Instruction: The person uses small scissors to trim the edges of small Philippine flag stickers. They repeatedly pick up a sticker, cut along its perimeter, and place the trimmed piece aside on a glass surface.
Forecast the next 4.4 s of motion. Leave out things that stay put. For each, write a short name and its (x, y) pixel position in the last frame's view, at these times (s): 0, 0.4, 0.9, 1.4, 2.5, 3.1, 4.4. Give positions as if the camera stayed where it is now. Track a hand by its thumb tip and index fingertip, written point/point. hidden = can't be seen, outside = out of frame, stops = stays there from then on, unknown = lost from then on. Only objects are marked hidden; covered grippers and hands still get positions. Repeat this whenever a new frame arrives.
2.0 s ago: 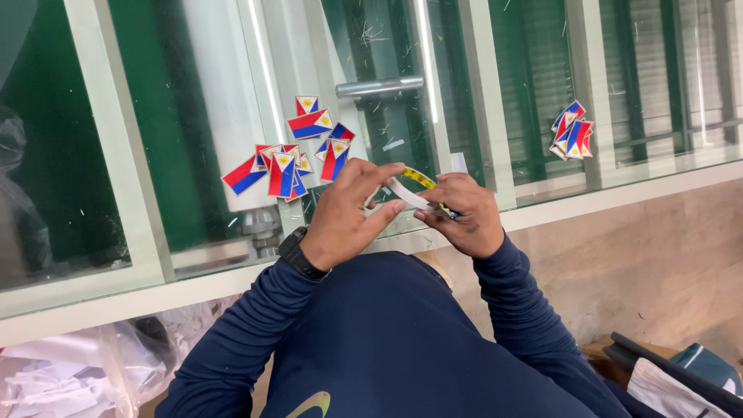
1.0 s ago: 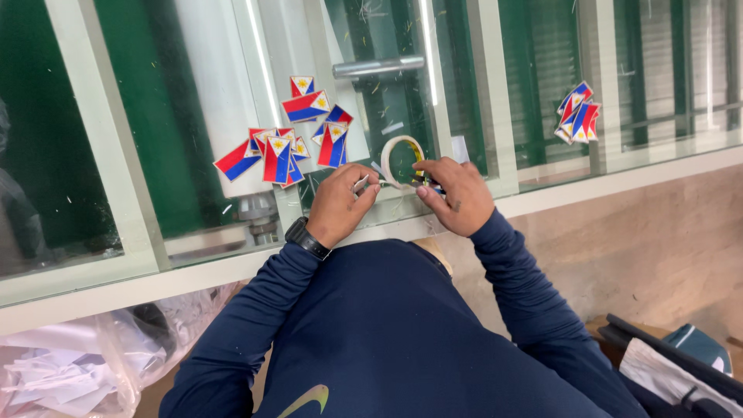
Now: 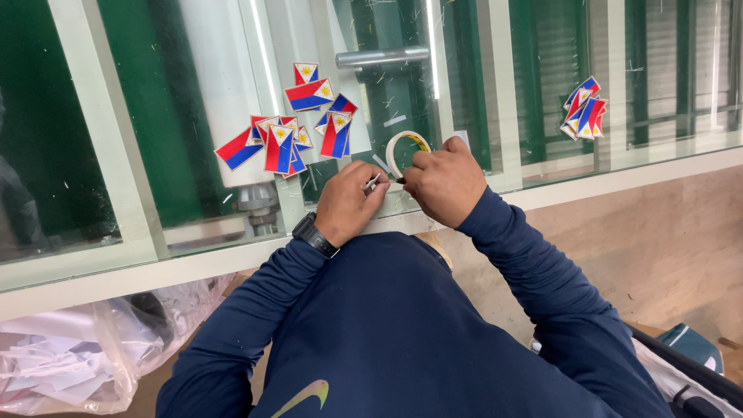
small blue-handled scissors: (402, 180) (429, 169) (426, 166) (396, 172) (393, 176) (393, 177) (401, 176)
Philippine flag sticker: (371, 182) (353, 181) (344, 192) (368, 192) (376, 190) stops
left hand: (390, 182)/(387, 176) (385, 181)/(384, 174) (349, 175)/(366, 163) (378, 194)/(384, 184) (381, 190)/(387, 178) (384, 192)/(385, 178) (387, 190)/(395, 175)
right hand: (406, 188)/(415, 184) (406, 186)/(406, 166) (407, 172)/(406, 172) (391, 189)/(393, 171) (394, 190)/(391, 173) (400, 191)/(393, 171) (404, 189)/(398, 172)

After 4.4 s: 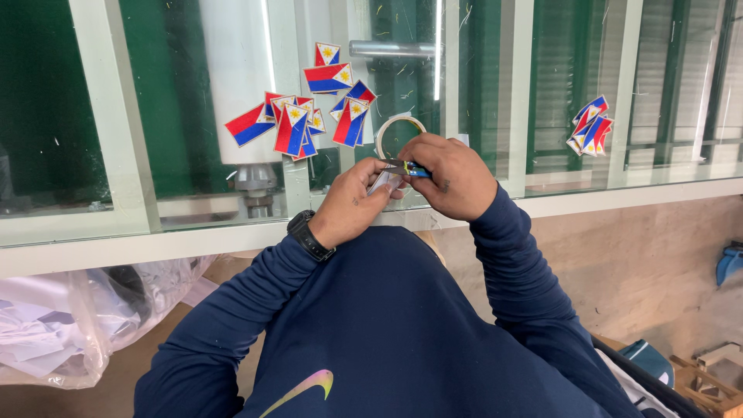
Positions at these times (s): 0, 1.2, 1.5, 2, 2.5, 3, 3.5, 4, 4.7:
small blue-handled scissors: (407, 168) (397, 175) (437, 169) (431, 170) (423, 169) (423, 169) (428, 171) (433, 177) (436, 176)
left hand: (392, 182)/(401, 167) (386, 169)/(387, 167) (387, 159)/(388, 164) (390, 159)/(398, 163) (385, 162)/(402, 157) (380, 166)/(395, 137) (380, 168)/(399, 156) (383, 175)/(400, 166) (377, 171)/(392, 157)
right hand: (409, 182)/(406, 164) (405, 186)/(397, 167) (421, 171)/(411, 143) (419, 179)/(427, 156) (409, 181)/(418, 153) (413, 179)/(421, 152) (420, 181)/(428, 156) (421, 184)/(434, 161) (423, 179)/(428, 159)

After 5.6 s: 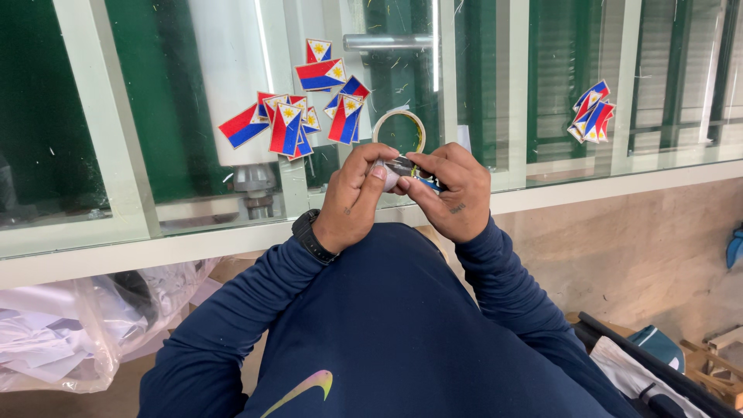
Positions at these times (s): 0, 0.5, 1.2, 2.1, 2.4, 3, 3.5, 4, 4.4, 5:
small blue-handled scissors: (416, 173) (418, 172) (440, 161) (445, 130) (440, 136) (444, 151) (447, 152) (454, 153) (445, 157) (447, 156)
Philippine flag sticker: (389, 175) (390, 175) (391, 173) (400, 137) (398, 142) (404, 148) (405, 157) (405, 152) (396, 161) (398, 166)
left hand: (380, 169)/(394, 155) (387, 167)/(394, 156) (377, 160)/(383, 152) (372, 157)/(375, 146) (378, 151)/(375, 144) (381, 151)/(379, 143) (389, 160)/(384, 147) (376, 157)/(386, 147) (389, 159)/(384, 173) (382, 174)/(393, 177)
right hand: (403, 181)/(412, 156) (406, 180)/(413, 155) (415, 172)/(407, 153) (424, 130)/(414, 133) (419, 136)/(410, 138) (424, 150)/(418, 147) (431, 151)/(422, 149) (425, 147)/(430, 152) (416, 153)/(416, 154) (419, 152)/(414, 152)

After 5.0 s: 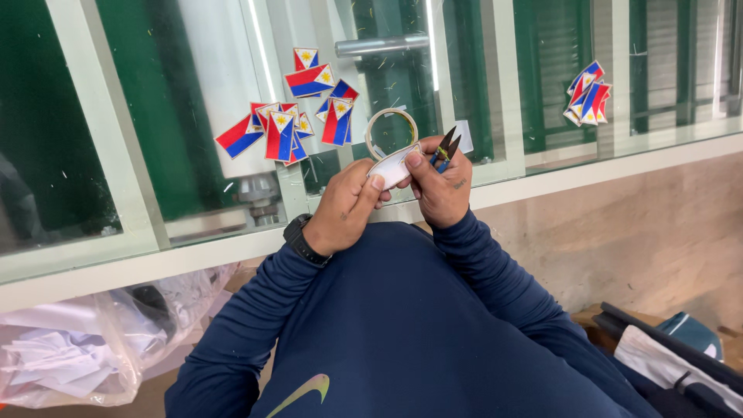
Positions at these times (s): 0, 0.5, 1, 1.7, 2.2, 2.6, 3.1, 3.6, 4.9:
small blue-handled scissors: (442, 153) (462, 176) (451, 183) (723, 192) (536, 196) (460, 189) (426, 183) (441, 147) (416, 146)
Philippine flag sticker: (395, 167) (419, 178) (426, 184) (715, 135) (597, 100) stops
Philippine flag sticker: (337, 121) (337, 121) (337, 121) (337, 121) (337, 121) (337, 121) (337, 121) (295, 102) (361, 142)
left hand: (379, 177)/(391, 179) (410, 185)/(397, 196) (422, 187)/(401, 200) (412, 176)/(403, 181) (390, 206)/(386, 205) (347, 219)/(339, 218) (339, 153)/(331, 137) (275, 103)/(275, 99) (351, 149)/(353, 149)
right hand: (414, 152)/(410, 153) (467, 170)/(436, 172) (439, 182)/(435, 175) (709, 155)/(726, 157) (521, 183)/(535, 171) (447, 189)/(449, 171) (413, 182)/(410, 166) (424, 153)/(414, 140) (403, 153)/(416, 128)

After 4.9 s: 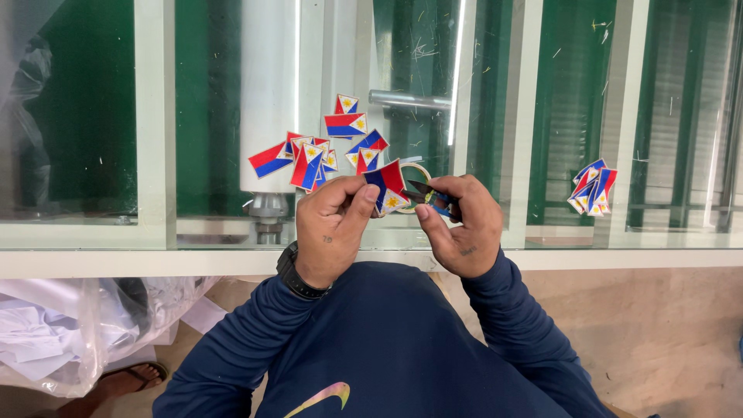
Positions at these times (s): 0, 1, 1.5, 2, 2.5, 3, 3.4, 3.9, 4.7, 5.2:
small blue-handled scissors: (433, 199) (426, 216) (425, 217) (428, 219) (434, 222) (436, 225) (441, 230) (438, 221) (439, 223) (433, 237)
Philippine flag sticker: (387, 187) (388, 179) (392, 181) (394, 183) (398, 187) (401, 190) (401, 190) (405, 196) stops
left hand: (373, 189)/(375, 189) (375, 185)/(378, 184) (378, 185)/(381, 183) (379, 185)/(384, 187) (383, 188)/(386, 192) (389, 192)/(389, 194) (388, 191)/(389, 193) (392, 196)/(395, 196) (393, 198)/(396, 198) (393, 199)/(394, 192)
right hand: (419, 203)/(436, 183) (416, 221)/(431, 199) (416, 225)/(427, 202) (420, 225)/(430, 204) (421, 225)/(434, 211) (424, 228)/(438, 206) (426, 237)/(442, 212) (425, 228)/(442, 205) (426, 227)/(446, 209) (422, 244)/(434, 221)

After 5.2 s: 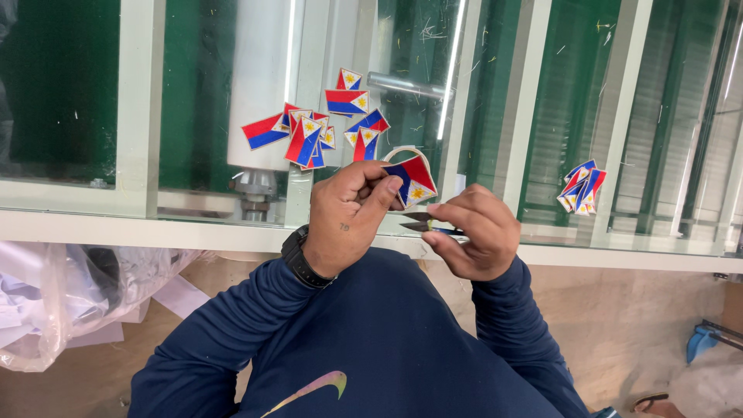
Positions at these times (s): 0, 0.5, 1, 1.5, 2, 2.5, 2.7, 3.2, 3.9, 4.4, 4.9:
small blue-handled scissors: (432, 224) (439, 212) (439, 216) (441, 213) (441, 214) (464, 194) (446, 178) (460, 182) (450, 201) (468, 189) (424, 217)
Philippine flag sticker: (410, 182) (419, 191) (421, 194) (422, 194) (422, 193) (415, 187) (417, 195) (423, 194) (417, 165) (381, 141) (385, 175)
left hand: (394, 182)/(395, 175) (404, 183)/(408, 187) (406, 184)/(410, 191) (407, 185)/(413, 189) (407, 182)/(411, 191) (402, 179)/(406, 181) (400, 185)/(410, 181) (353, 158)/(371, 164) (413, 176)/(412, 183) (381, 150)/(390, 155) (383, 181)/(395, 183)
right hand: (420, 230)/(434, 207) (432, 225)/(445, 198) (432, 230)/(443, 204) (433, 224)/(443, 203) (432, 225)/(442, 203) (459, 196)/(461, 179) (426, 178)/(426, 180) (438, 180)/(434, 188) (421, 215)/(416, 188) (450, 185)/(438, 188) (412, 230)/(425, 196)

